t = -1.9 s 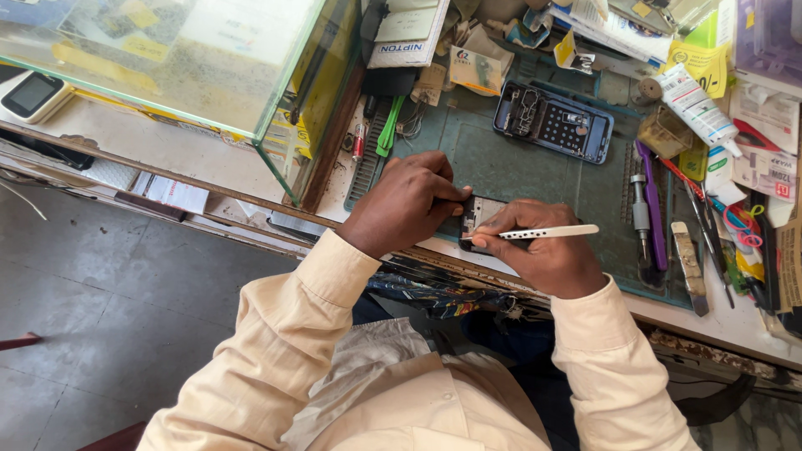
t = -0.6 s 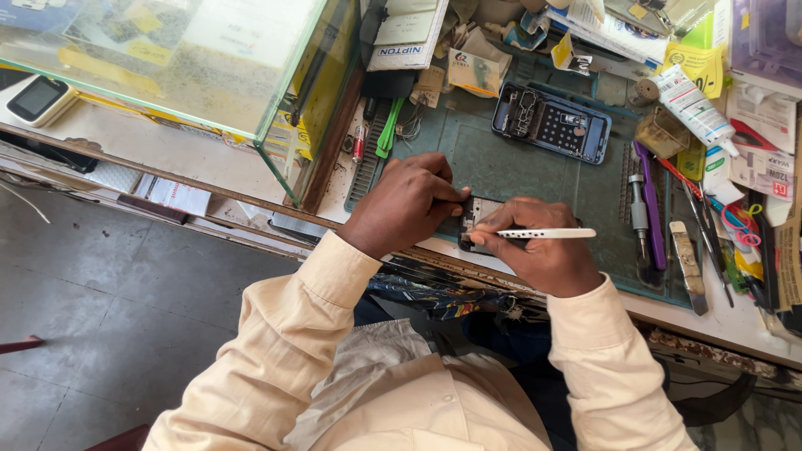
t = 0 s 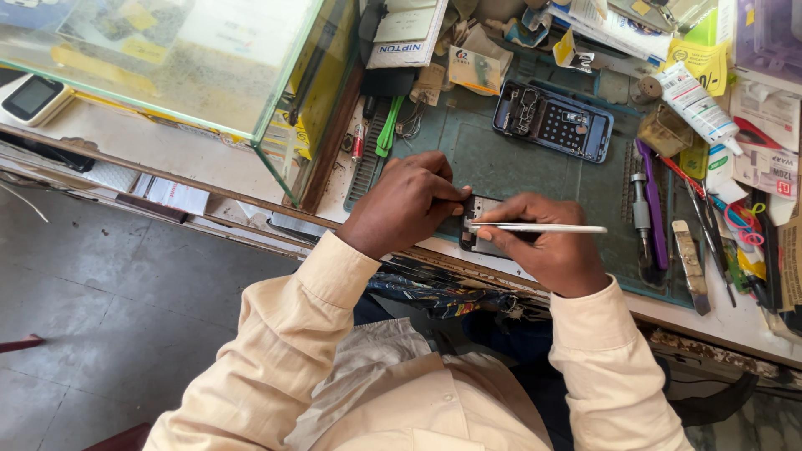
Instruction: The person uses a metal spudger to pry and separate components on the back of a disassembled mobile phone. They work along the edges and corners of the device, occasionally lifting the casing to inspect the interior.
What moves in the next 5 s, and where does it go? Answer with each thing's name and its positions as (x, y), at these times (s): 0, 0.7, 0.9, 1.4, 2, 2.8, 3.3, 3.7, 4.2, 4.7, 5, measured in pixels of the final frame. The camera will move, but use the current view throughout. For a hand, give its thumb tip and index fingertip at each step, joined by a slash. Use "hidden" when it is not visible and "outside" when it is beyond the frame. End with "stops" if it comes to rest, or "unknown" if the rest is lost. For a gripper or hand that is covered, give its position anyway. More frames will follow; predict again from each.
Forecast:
metal tweezers: (538, 227) (532, 239) (532, 238) (532, 243) (532, 236) (534, 257) (567, 265) (553, 266) (549, 266) (559, 264) (562, 261)
left hand: (459, 209)/(467, 197) (461, 209)/(467, 197) (460, 211)/(468, 197) (462, 208)/(466, 197) (458, 211)/(464, 196) (458, 237)/(461, 189) (452, 228)/(437, 224) (444, 224)/(442, 219) (442, 218)/(430, 212) (444, 204)/(432, 197) (440, 182)/(427, 176)
right hand: (482, 235)/(490, 225) (481, 248)/(490, 239) (476, 245)/(491, 236) (479, 248)/(489, 240) (482, 231)/(492, 224) (487, 238)/(498, 225) (528, 234)/(541, 225) (516, 236)/(532, 226) (511, 237)/(528, 224) (520, 235)/(535, 223) (523, 233)/(537, 223)

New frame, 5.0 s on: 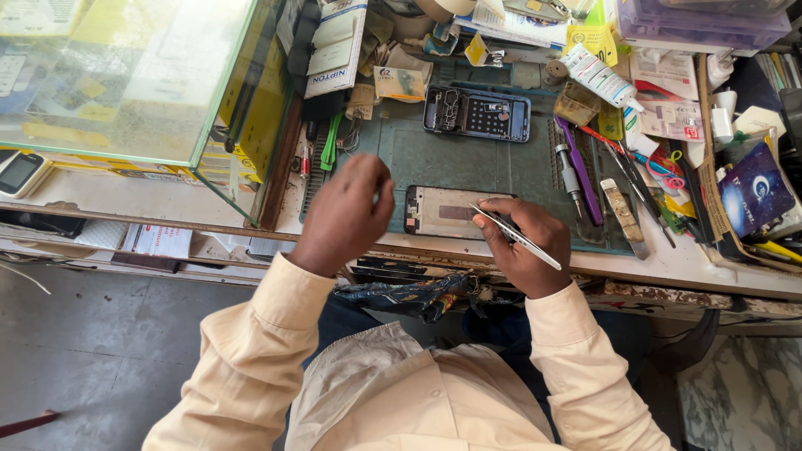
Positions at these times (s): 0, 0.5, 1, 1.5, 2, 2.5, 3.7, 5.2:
metal tweezers: (516, 237) (517, 236) (515, 237) (512, 240) (509, 242) (526, 238) (536, 250) (587, 277)
left hand: (391, 186)/(379, 182) (389, 190)/(378, 192) (411, 224)/(397, 221) (398, 220)/(396, 219) (401, 215)/(389, 214) (417, 233)/(405, 238) (465, 253)/(459, 254) (460, 251)/(450, 189)
right hand: (476, 217)/(489, 207) (475, 217)/(488, 206) (475, 218)/(487, 207) (471, 219)/(484, 208) (468, 223)/(481, 209) (485, 220)/(494, 208) (497, 262)/(502, 246) (549, 251)/(552, 242)

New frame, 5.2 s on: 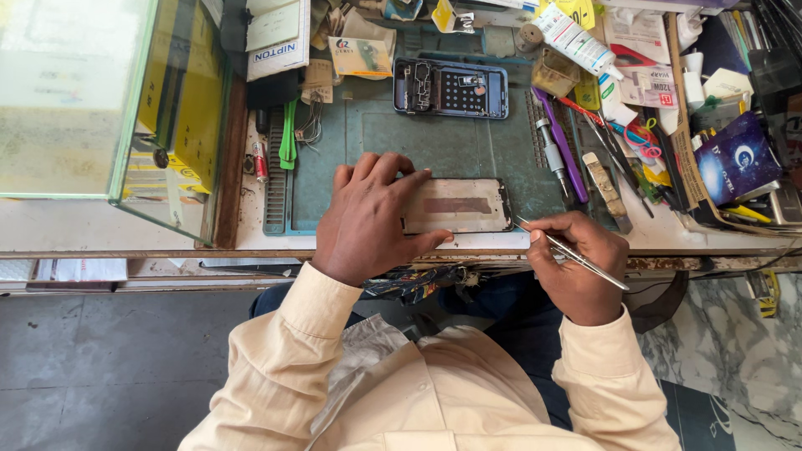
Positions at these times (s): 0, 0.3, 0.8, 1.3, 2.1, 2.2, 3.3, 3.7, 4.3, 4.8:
metal tweezers: (573, 254) (561, 258) (557, 255) (575, 246) (585, 232) (586, 232) (594, 227) (593, 191) (576, 173) (571, 173)
right hand: (533, 231)/(535, 222) (527, 232)/(534, 223) (527, 226)/(533, 221) (536, 224)/(539, 221) (539, 221)/(541, 218) (540, 224)/(541, 220) (543, 219)/(547, 203) (546, 199)/(544, 197) (530, 191)/(530, 195) (524, 191)/(526, 196)

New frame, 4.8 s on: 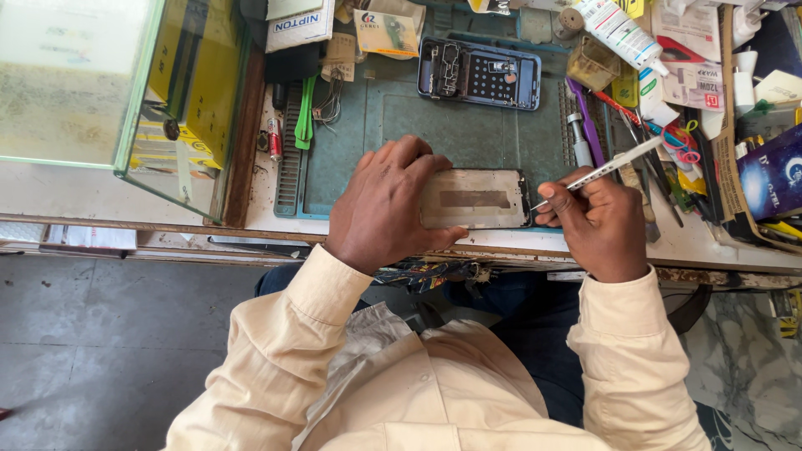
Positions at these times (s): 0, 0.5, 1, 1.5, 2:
metal tweezers: (598, 173) (586, 167) (596, 171) (590, 170) (570, 174)

